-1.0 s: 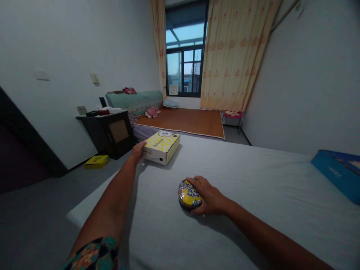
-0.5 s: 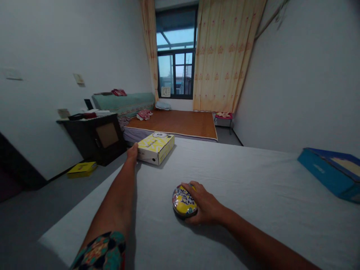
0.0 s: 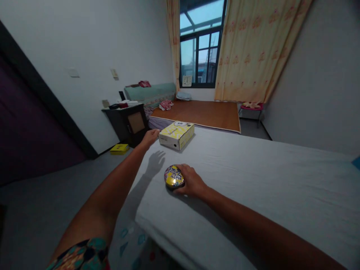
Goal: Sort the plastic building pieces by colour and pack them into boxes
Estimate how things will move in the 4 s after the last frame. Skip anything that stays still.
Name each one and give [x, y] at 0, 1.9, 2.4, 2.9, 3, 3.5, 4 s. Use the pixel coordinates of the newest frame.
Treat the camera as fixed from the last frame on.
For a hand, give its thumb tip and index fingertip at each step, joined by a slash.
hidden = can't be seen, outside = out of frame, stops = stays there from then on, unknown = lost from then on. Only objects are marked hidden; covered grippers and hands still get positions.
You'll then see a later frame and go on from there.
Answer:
blue shoebox: [357, 163] [357, 163] [357, 163] outside outside outside outside
left hand: [163, 131]/[163, 136] outside outside/[347, 203] [356, 172]/[329, 166] [356, 165]/[334, 162] outside outside

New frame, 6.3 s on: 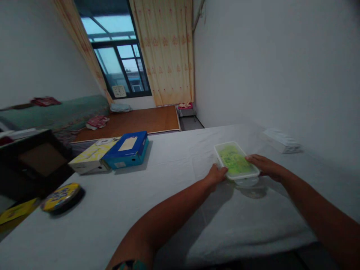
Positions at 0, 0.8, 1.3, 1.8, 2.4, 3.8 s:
clear lidded container of green pieces: [236, 164] [101, 197] [89, 197] [112, 171] stops
white box of blue pieces: [282, 144] [282, 144] [282, 144] [282, 144] [269, 140] [123, 197]
white moulded plastic tray lid: [282, 137] [282, 137] [282, 137] [282, 137] [272, 135] [124, 187]

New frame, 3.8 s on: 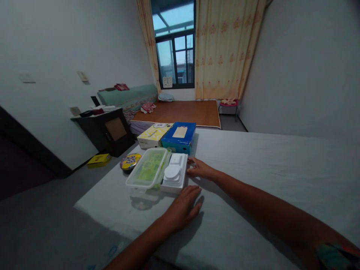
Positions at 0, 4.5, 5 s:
right hand: [185, 172]/[185, 161] [243, 203]/[232, 204] [243, 203]/[232, 204]

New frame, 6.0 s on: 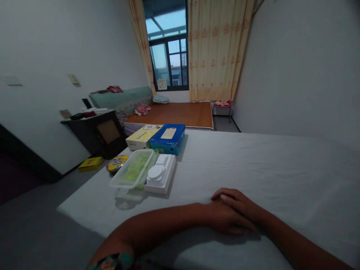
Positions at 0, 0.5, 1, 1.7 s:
white moulded plastic tray lid: [160, 170] [160, 170] [162, 170] [195, 172]
left hand: [244, 236]/[255, 235] [162, 179]/[166, 170] [160, 177]/[163, 166] [196, 187]/[197, 169]
right hand: [219, 197]/[213, 202] [193, 185]/[190, 185] [176, 175]/[173, 175] [204, 159]/[204, 154]

